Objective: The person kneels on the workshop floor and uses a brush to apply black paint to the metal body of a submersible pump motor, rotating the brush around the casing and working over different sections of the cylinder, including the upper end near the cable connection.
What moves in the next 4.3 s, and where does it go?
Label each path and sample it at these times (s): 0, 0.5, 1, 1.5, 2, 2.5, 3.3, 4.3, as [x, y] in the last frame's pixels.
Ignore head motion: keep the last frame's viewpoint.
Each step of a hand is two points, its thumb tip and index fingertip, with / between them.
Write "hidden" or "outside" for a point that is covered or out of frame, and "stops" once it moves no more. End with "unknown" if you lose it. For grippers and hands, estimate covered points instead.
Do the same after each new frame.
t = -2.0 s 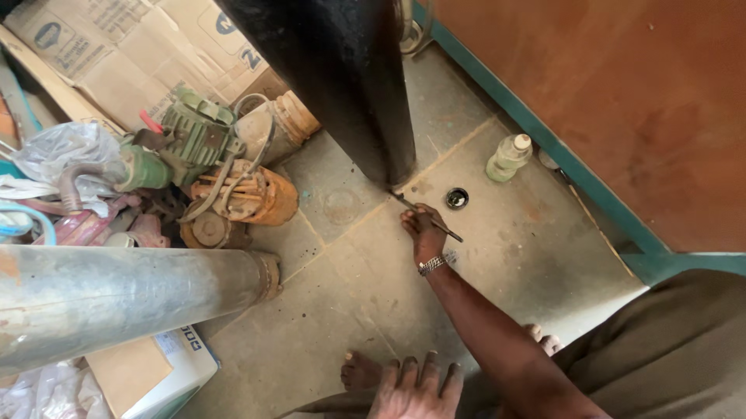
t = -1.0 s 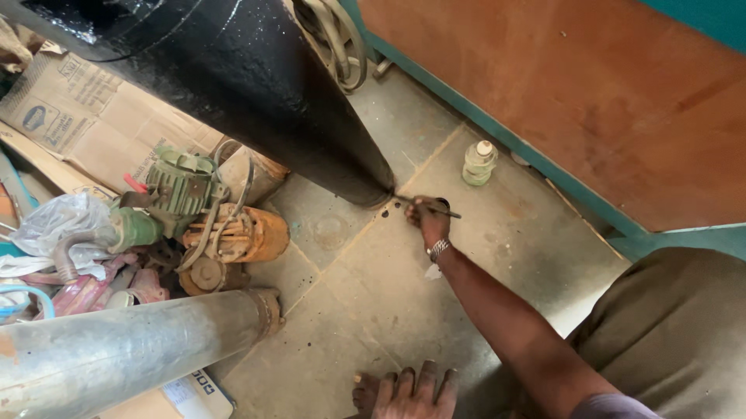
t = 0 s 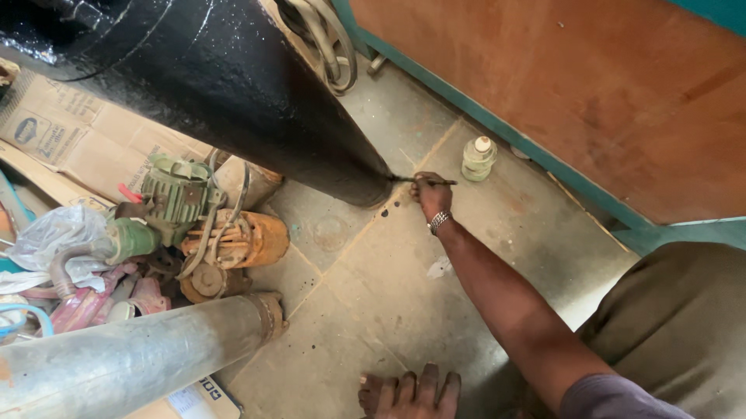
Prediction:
thin paintbrush: [422, 180] [419, 185] [416, 187] [420, 185] [408, 203] [423, 214] [372, 235] [382, 218]
left hand: [447, 393]/[446, 375] [447, 408]/[445, 382] [446, 403]/[444, 381] [442, 396]/[441, 377] [441, 399]/[442, 378] [440, 410]/[438, 382] outside/[288, 366] outside/[296, 369]
right hand: [416, 172]/[413, 171] [415, 177]/[410, 176] [408, 185]/[407, 181] [416, 183]/[413, 176] [405, 204]/[402, 196] [414, 211]/[410, 202] [370, 228]/[371, 220] [382, 221]/[383, 215]

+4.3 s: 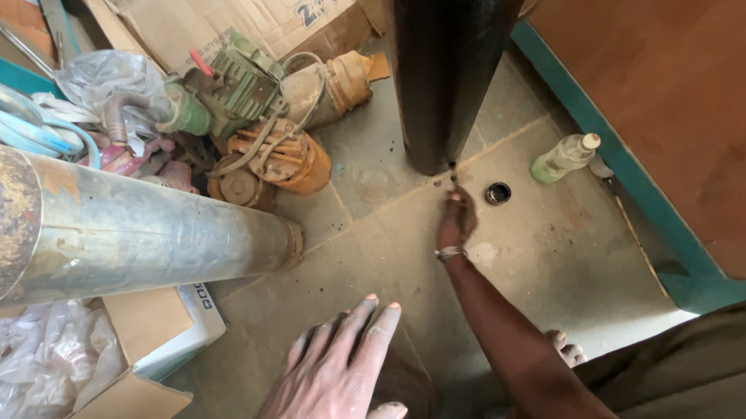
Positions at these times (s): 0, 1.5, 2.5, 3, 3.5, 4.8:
thin paintbrush: [456, 189] [440, 199] [384, 219] [455, 206] [417, 215] [395, 195]
left hand: [398, 410]/[387, 300] [409, 411]/[399, 302] [418, 395]/[413, 290] [417, 402]/[408, 301] [424, 392]/[418, 288] [407, 402]/[397, 297]
right hand: [455, 192]/[456, 186] [423, 209]/[427, 204] [377, 221]/[382, 203] [446, 218]/[445, 210] [412, 230]/[416, 224] [390, 191]/[394, 185]

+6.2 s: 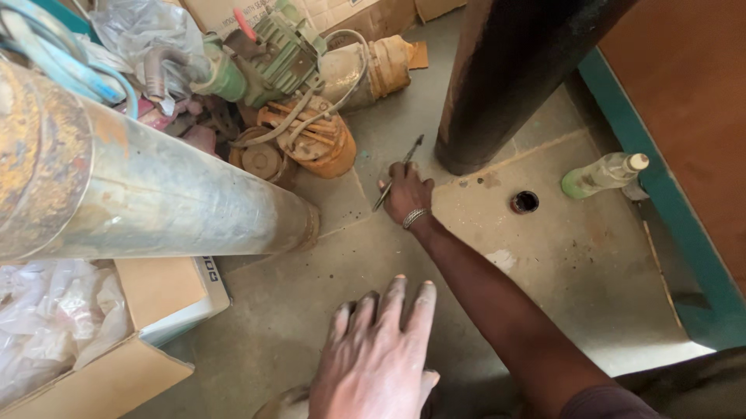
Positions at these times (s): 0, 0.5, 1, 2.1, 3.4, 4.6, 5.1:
thin paintbrush: [397, 173] [410, 197] [477, 206] outside [573, 179] outside outside
left hand: [432, 380]/[421, 277] [426, 383]/[422, 278] [420, 376]/[415, 274] [462, 397]/[469, 308] [459, 390]/[459, 301] [460, 311]/[476, 275] [606, 303]/[587, 189]
right hand: [383, 183]/[393, 173] [401, 191]/[416, 179] [465, 203]/[477, 202] outside [567, 160]/[551, 159] outside outside

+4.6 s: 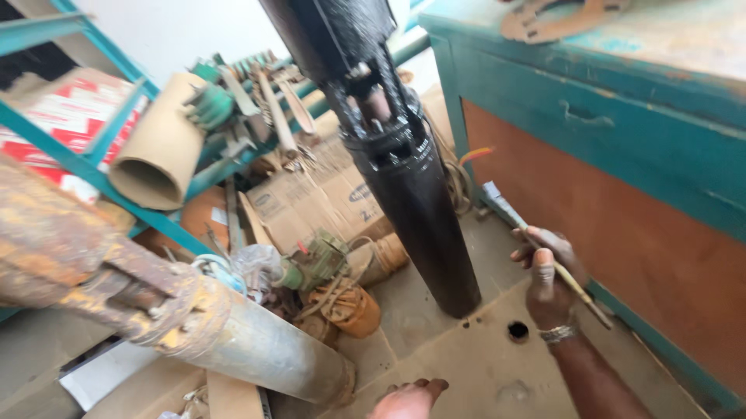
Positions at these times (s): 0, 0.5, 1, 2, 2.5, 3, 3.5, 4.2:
thin paintbrush: [545, 253] [580, 259] [585, 219] [585, 219] [583, 217] [586, 216] [585, 213] [569, 212]
left hand: [428, 410]/[442, 383] [449, 353]/[422, 296] [419, 69]/[327, 86] [377, 116]/[372, 110] [403, 59]/[302, 81] [407, 43]/[312, 74] [411, 42]/[309, 79] [329, 117]/[331, 114]
right hand: [538, 253]/[530, 231] [563, 248]/[552, 235] [569, 208]/[559, 198] [568, 207]/[558, 200] [569, 207]/[557, 200] [570, 207]/[558, 202] [570, 204]/[559, 199] [543, 209]/[544, 200]

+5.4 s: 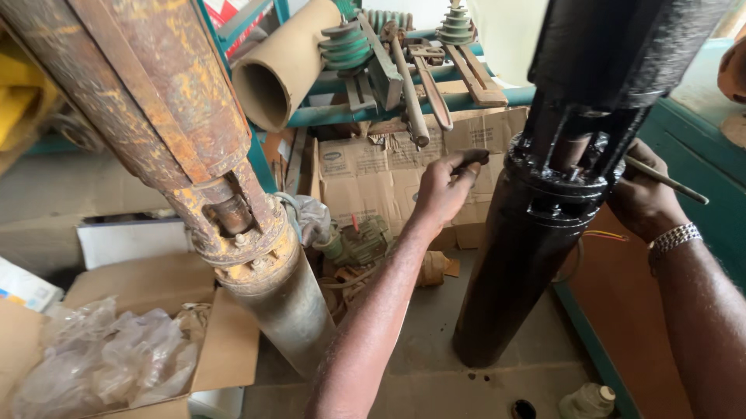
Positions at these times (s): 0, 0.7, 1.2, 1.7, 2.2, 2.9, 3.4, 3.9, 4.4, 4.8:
thin paintbrush: [653, 173] [656, 167] [656, 169] [657, 185] [636, 207] [632, 203] [647, 224] [654, 217] [637, 225] [634, 234]
black-painted submersible pump: [557, 186] [553, 194] [547, 201] [538, 197] [532, 195] [545, 192] [560, 204] stops
left hand: [477, 169]/[484, 154] [506, 157]/[501, 146] [502, 157]/[491, 161] [508, 146]/[497, 154] [511, 135]/[503, 142] [471, 147]/[458, 141] [580, 224]/[557, 231] [577, 220]/[556, 225] [563, 213]/[539, 216] [539, 210]/[520, 216]
right hand: [600, 169]/[608, 153] [587, 171]/[592, 147] [589, 165]/[611, 156] [596, 178]/[621, 169] [597, 193]/[618, 192] [599, 194]/[621, 189] [609, 214]/[633, 211] [614, 206]/[639, 206] [602, 209]/[629, 211] [594, 217]/[626, 219]

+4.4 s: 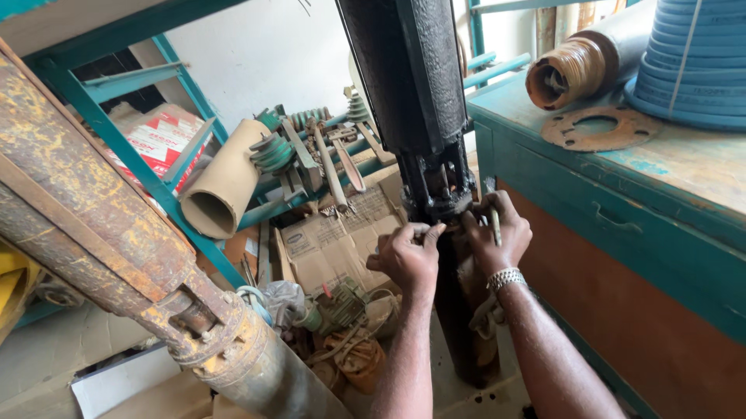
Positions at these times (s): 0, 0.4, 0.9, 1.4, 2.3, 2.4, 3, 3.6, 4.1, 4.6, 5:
thin paintbrush: [493, 214] [487, 221] [477, 242] [477, 238] [485, 239] [508, 243] [621, 375] [625, 377] [639, 378] [590, 378] [558, 406]
black-painted submersible pump: [443, 215] [439, 218] [441, 226] [442, 225] [444, 234] [447, 230] [445, 224] stops
left hand: [442, 223]/[427, 231] [425, 226]/[413, 235] [409, 233]/[402, 238] [405, 242]/[394, 230] [374, 350]/[426, 277] [413, 332]/[427, 273] [448, 233]/[383, 249] [457, 253]/[396, 262] [489, 283]/[437, 278] [477, 384]/[460, 329] [438, 418]/[419, 367]
right hand: [467, 211]/[484, 206] [458, 219]/[477, 213] [455, 237]/[471, 230] [452, 236]/[468, 230] [456, 244]/[475, 235] [476, 241]/[498, 240] [593, 362]/[600, 367] [606, 359]/[600, 364] [632, 354]/[617, 356] [577, 374]/[581, 370] [543, 407]/[547, 405]

